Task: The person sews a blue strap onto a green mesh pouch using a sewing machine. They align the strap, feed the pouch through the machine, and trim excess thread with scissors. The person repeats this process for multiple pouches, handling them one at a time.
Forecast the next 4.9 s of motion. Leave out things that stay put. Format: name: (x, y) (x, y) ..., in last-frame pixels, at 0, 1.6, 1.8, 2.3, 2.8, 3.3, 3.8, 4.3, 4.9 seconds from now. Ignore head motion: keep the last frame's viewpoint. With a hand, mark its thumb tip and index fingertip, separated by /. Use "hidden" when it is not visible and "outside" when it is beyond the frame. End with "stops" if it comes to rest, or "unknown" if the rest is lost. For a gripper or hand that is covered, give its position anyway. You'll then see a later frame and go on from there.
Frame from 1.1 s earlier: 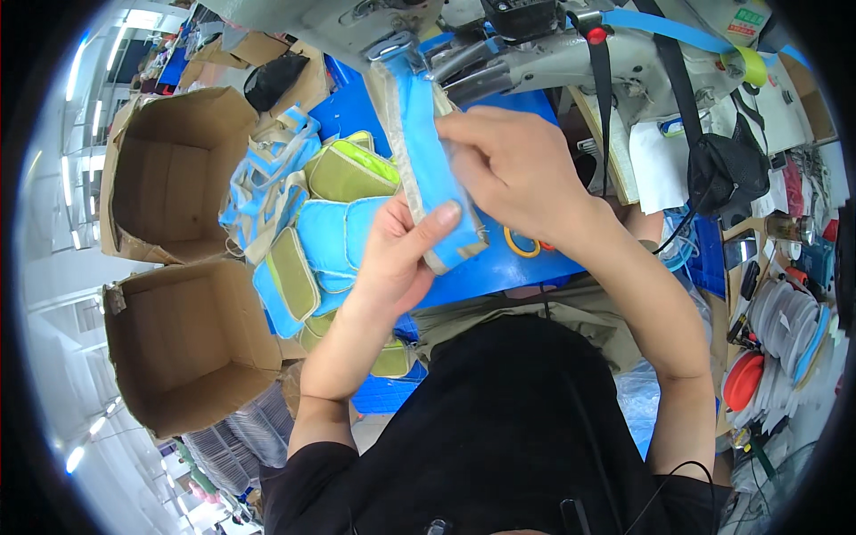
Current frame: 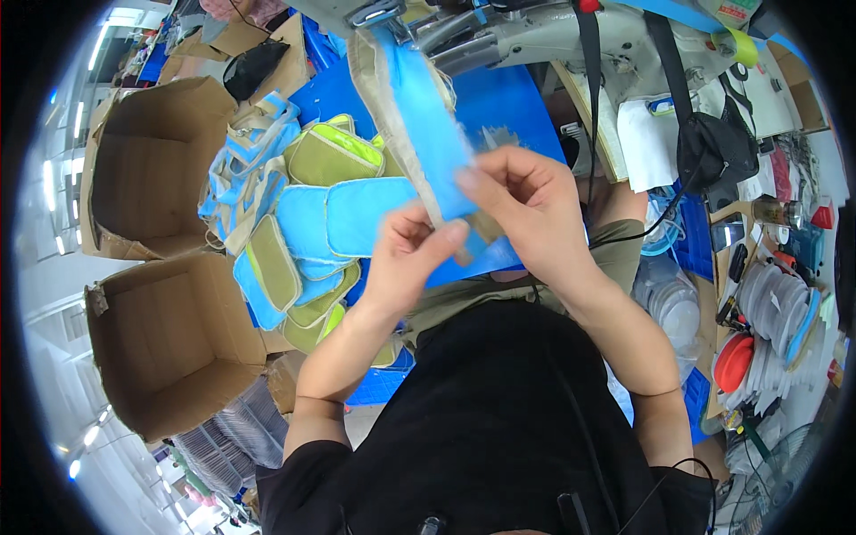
blue and green pouch with gray trim: (421, 134) (414, 122) (423, 121) (415, 126) (411, 123) (415, 110) (419, 104) (391, 105) (414, 103)
left hand: (463, 226)/(472, 215) (396, 106)/(402, 104) (382, 55)/(405, 56) (413, 113)/(402, 91) (420, 119)/(410, 102) (427, 139)/(437, 114) (421, 104)/(427, 75) (408, 98)/(393, 85) (419, 105)/(423, 81)
right hand: (464, 182)/(462, 168) (448, 154)/(452, 163) (449, 148)/(450, 161) (431, 160)/(439, 174) (449, 119)/(459, 103) (437, 128)/(441, 114) (430, 99)/(433, 85) (411, 105)/(427, 88) (430, 107)/(434, 84)

